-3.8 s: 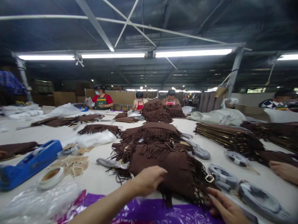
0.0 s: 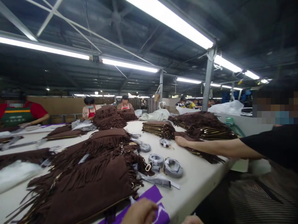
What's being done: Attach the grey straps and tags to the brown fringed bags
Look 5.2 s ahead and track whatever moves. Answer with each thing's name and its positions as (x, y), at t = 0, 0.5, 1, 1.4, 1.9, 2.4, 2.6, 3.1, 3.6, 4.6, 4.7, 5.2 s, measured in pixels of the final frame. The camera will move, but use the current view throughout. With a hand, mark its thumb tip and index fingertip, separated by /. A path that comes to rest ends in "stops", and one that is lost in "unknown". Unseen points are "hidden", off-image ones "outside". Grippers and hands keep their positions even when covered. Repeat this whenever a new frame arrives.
coiled grey strap: (156, 162) (156, 162) (147, 173) (133, 189) outside outside outside hidden hidden outside outside outside

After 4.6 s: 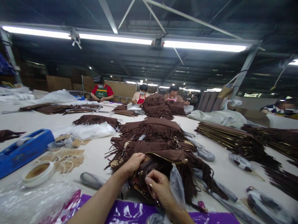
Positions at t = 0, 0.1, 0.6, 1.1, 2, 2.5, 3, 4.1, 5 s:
brown fringed bag: (161, 167) (160, 167) (164, 168) (160, 167) (161, 173) (166, 174) stops
coiled grey strap: (156, 220) (155, 217) (161, 215) (161, 215) outside outside (162, 223) outside outside
left hand: (148, 156)/(144, 161) (148, 158)/(146, 159) (141, 185)/(151, 176) (140, 177)/(145, 175) (158, 191)/(158, 205) (156, 188)/(155, 194) (159, 193)/(156, 199) (156, 193)/(156, 199) (154, 192)/(154, 200)
right hand: (146, 178)/(149, 183) (146, 178)/(148, 183) (147, 175)/(150, 180) (146, 180)/(149, 185) (160, 180)/(160, 177) (172, 182)/(166, 175) (167, 182)/(162, 178) (160, 192)/(160, 199) (159, 193)/(160, 204)

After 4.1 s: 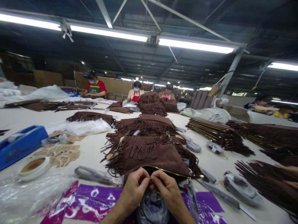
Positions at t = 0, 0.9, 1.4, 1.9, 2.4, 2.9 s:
brown fringed bag: (155, 159) (155, 159) (155, 160) (162, 164) (158, 174) (161, 173)
coiled grey strap: (153, 209) (152, 209) (151, 204) (156, 198) hidden hidden
left hand: (148, 179)/(148, 184) (146, 178)/(146, 185) (146, 178)/(150, 185) (132, 168)/(136, 172) (122, 175)/(128, 177) (147, 212)/(156, 215)
right hand: (151, 177)/(151, 184) (151, 179)/(152, 188) (153, 194)/(150, 183) (165, 208)/(161, 206) (165, 185)/(159, 186) (205, 189)/(190, 172)

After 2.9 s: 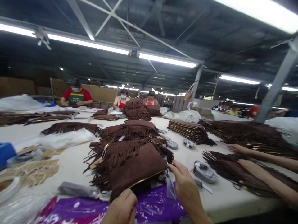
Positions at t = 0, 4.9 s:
brown fringed bag: (136, 167) (134, 187)
left hand: (130, 208)/(138, 209) outside

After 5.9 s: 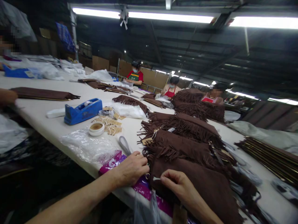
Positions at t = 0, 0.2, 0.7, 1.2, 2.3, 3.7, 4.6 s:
brown fringed bag: (196, 189) (198, 189) (202, 193) (202, 193) (203, 192) (213, 191) (213, 191)
brown paper tag with string: (179, 215) (180, 212) (177, 206) (176, 208) (173, 207) (159, 196) (158, 194)
left hand: (144, 173)/(144, 174) (143, 170)/(144, 172) (142, 164)/(145, 168) (145, 163)/(148, 166) (148, 156)/(150, 158) (143, 163)/(146, 167) (143, 167)/(145, 171)
right hand: (161, 178)/(164, 187) (163, 174)/(164, 182) (160, 172)/(160, 180) (155, 168)/(155, 175) (150, 165)/(151, 172) (145, 163)/(145, 170) (146, 163)/(146, 171)

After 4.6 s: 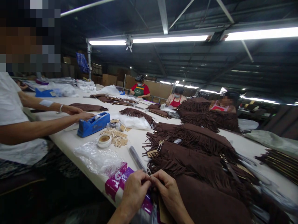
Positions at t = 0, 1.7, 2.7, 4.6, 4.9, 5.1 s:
brown fringed bag: (207, 202) (207, 202) hidden (203, 165) (241, 144) (249, 214)
brown paper tag with string: (165, 212) (151, 177) hidden (159, 157) (171, 150) (151, 175)
left hand: (148, 181)/(150, 185) (142, 176)/(142, 177) unknown

